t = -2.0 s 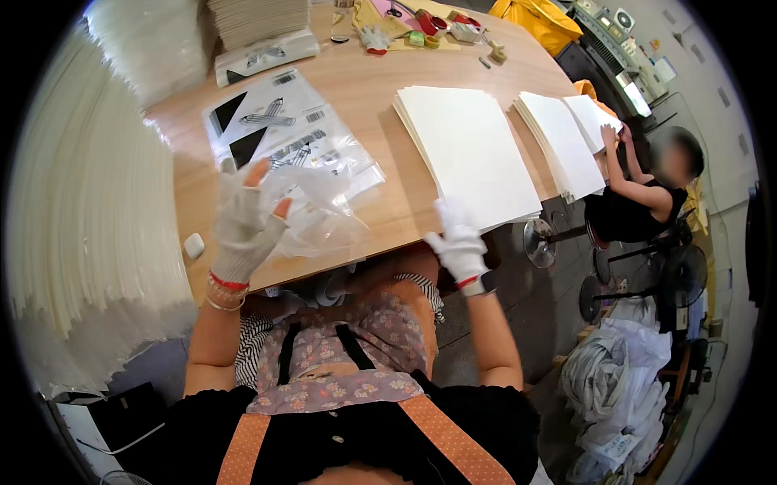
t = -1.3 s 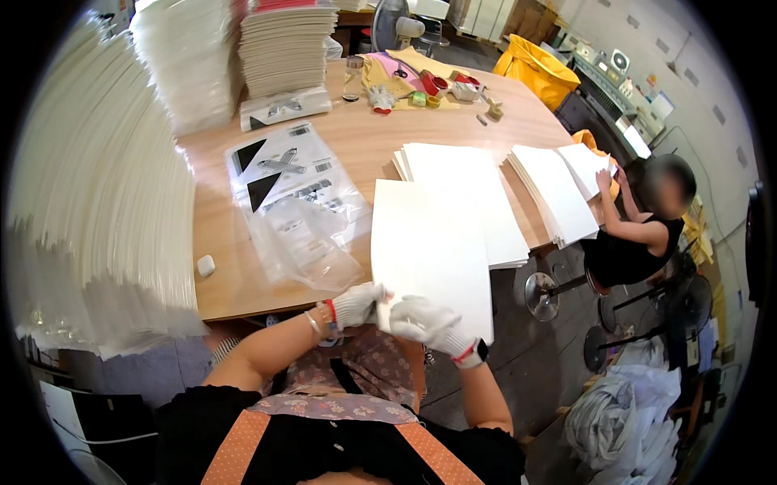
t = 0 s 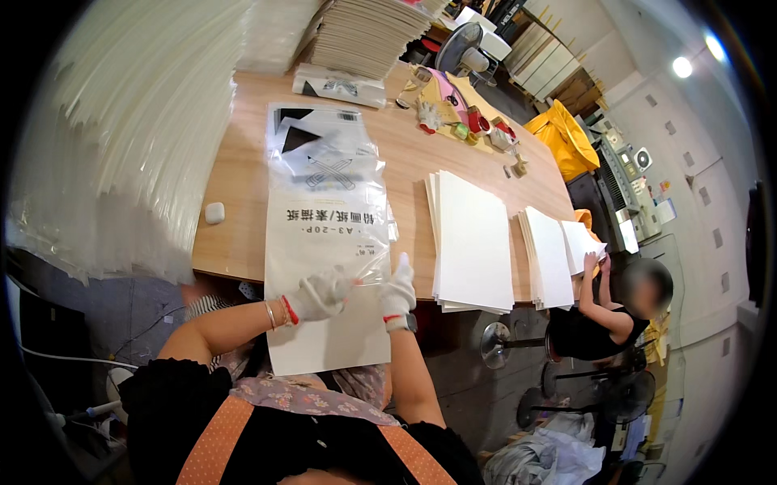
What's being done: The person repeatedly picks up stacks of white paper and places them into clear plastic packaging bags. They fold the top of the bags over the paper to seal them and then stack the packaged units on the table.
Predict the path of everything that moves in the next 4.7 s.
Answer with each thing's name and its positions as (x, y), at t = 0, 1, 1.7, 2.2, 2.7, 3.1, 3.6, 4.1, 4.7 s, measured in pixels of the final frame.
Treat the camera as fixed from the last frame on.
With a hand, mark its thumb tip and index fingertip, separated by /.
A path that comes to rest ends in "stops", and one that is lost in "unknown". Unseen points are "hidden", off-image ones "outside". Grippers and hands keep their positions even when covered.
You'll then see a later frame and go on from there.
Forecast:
bundle of white paper: (329, 276) (319, 251) outside hidden hidden hidden hidden hidden hidden
clear printed plastic bag: (329, 204) (317, 253) outside hidden hidden hidden hidden hidden hidden
clear printed plastic bag: (322, 127) (322, 127) (322, 127) (322, 127) (322, 127) (334, 172) (333, 175) (330, 188) (334, 211)
left hand: (342, 299)/(353, 281) (247, 340)/(248, 333) unknown
right hand: (386, 268)/(402, 260) (374, 355)/(378, 337) (423, 72)/(392, 33) unknown

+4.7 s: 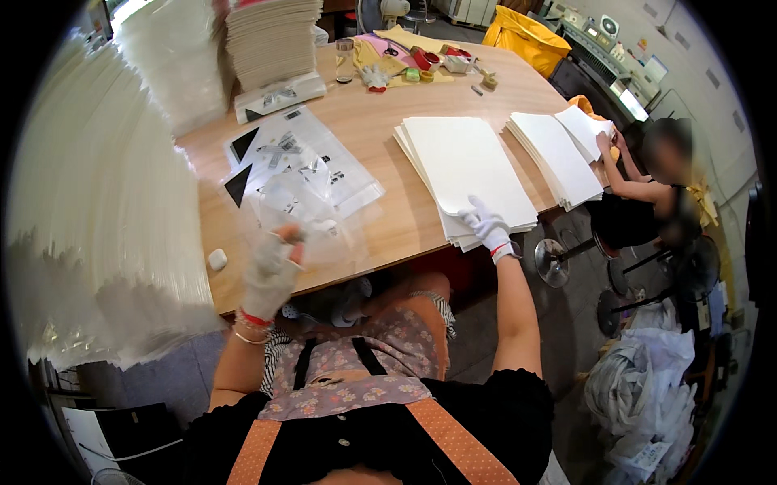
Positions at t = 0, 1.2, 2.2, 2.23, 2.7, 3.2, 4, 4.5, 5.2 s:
bundle of white paper: (467, 170) (427, 225) (331, 271) (330, 275) (318, 281) (319, 278) (318, 278) (334, 267) (324, 273)
clear printed plastic bag: (297, 206) (282, 215) (307, 201) (310, 202) (312, 235) (306, 226) (327, 280) (342, 270) (328, 277)
left hand: (299, 250)/(295, 229) (291, 204)/(267, 180) (270, 257)/(265, 241) (269, 260)/(265, 244) (274, 322)/(271, 319) (264, 292)/(265, 294) (293, 374)/(292, 363) (300, 369)/(298, 368) (295, 374)/(292, 374)
right hand: (462, 215)/(471, 200) (427, 275)/(428, 261) (380, 235)/(389, 211) (380, 240)/(390, 214) (395, 310)/(406, 281) (375, 275)/(380, 248) (410, 340)/(409, 319) (415, 340)/(412, 339) (373, 177)/(375, 184)

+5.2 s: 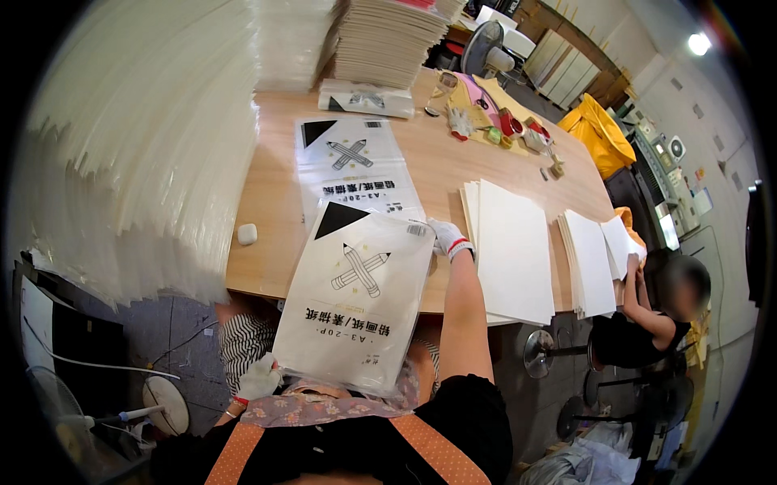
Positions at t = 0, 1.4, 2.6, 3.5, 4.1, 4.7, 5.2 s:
left hand: (279, 366)/(276, 364) (397, 249)/(397, 250) (386, 248)/(390, 247) (404, 250)/(407, 248) (285, 349)/(277, 332) (293, 363)/(286, 349) (290, 345)/(276, 341)
right hand: (439, 223)/(436, 229) (421, 260)/(413, 255) (421, 250)/(411, 253) (436, 259)/(424, 259) (386, 371)/(394, 359) (361, 378)/(377, 349) (334, 357)/(336, 333)

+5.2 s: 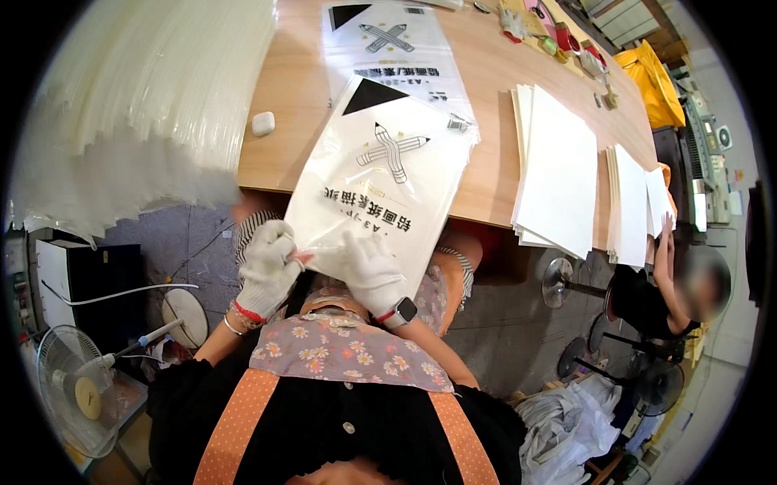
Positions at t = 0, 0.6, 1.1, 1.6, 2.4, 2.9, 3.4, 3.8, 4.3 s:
bundle of white paper: (379, 182) (389, 203) (359, 182) (353, 190) (373, 181) (385, 184) hidden hidden hidden
clear printed plastic bag: (379, 184) (389, 206) (359, 186) (353, 193) (373, 185) (384, 190) hidden hidden hidden
left hand: (302, 254)/(286, 252) (292, 256)/(286, 254) (280, 273)/(278, 253) (288, 270)/(296, 250) (300, 286)/(308, 271) (304, 255)/(308, 259) unknown
right hand: (352, 264)/(355, 236) (418, 306)/(437, 275) (395, 283)/(406, 261) (374, 280)/(384, 246) (456, 263)/(464, 247) (468, 253)/(472, 241) outside unknown

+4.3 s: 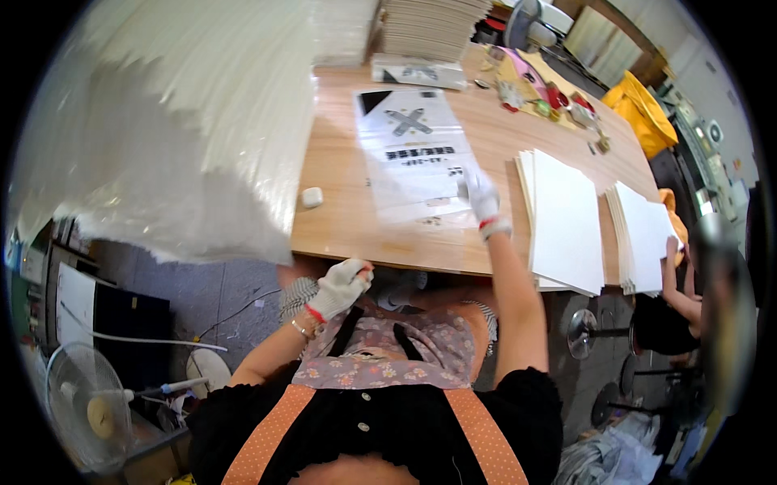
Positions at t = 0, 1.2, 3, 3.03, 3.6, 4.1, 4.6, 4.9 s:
bundle of white paper: (565, 218) (565, 218) (523, 255) (530, 253) (436, 239) (407, 260) (406, 264) (408, 243)
clear printed plastic bag: (416, 152) (413, 173) (424, 196) (422, 194) (420, 168) (415, 190) (406, 268) (406, 250)
left hand: (364, 272)/(367, 274) (374, 173)/(379, 173) (447, 227)/(443, 188) (442, 210)/(436, 175) (455, 233)/(462, 214) (356, 241)/(349, 220) (339, 346)/(340, 342) (337, 335)/(342, 336)
right hand: (466, 174)/(460, 171) (455, 222)/(462, 214) (497, 297)/(500, 287) (499, 299)/(503, 286) (475, 244)/(497, 224) (464, 254)/(474, 237) (442, 368)/(448, 341) (468, 351)/(469, 334)

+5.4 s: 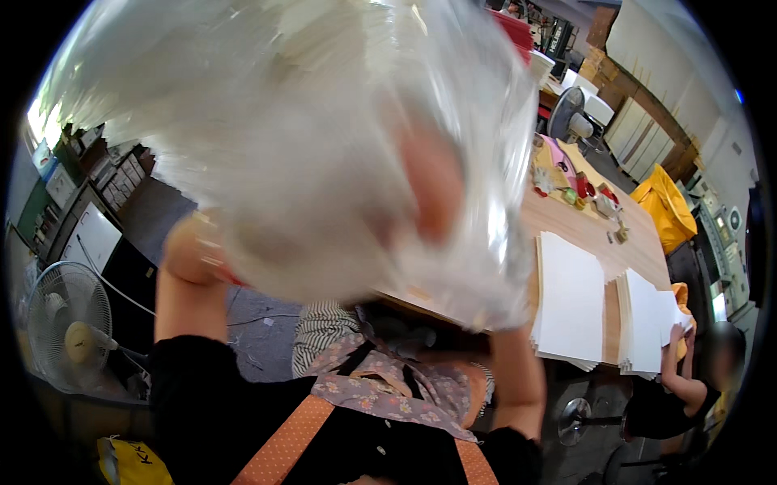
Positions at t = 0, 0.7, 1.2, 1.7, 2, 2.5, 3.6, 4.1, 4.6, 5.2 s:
bundle of white paper: (569, 297) (569, 297) (569, 297) (569, 297) (569, 297) (569, 297) (502, 330) (518, 317) (478, 307) (429, 311)
clear printed plastic bag: (448, 206) (448, 206) (444, 210) (449, 218) (436, 232) (444, 236) (446, 244) (437, 242) (462, 242) (447, 251)
left hand: (353, 236)/(370, 203) (69, 186)/(80, 172) (437, 264)/(438, 260) (439, 262)/(436, 263) (398, 201)/(405, 204) (462, 216)/(465, 202) (459, 334)/(467, 317) (457, 233)/(455, 201) (502, 303)/(503, 297) (398, 263)/(402, 250)
right hand: (493, 229)/(485, 214) outside (491, 308)/(491, 301) (450, 281)/(445, 280) (458, 277)/(465, 275) (437, 276)/(440, 264) (525, 373)/(514, 371) (494, 346)/(499, 340) (483, 339)/(492, 332) (486, 291)/(490, 289)

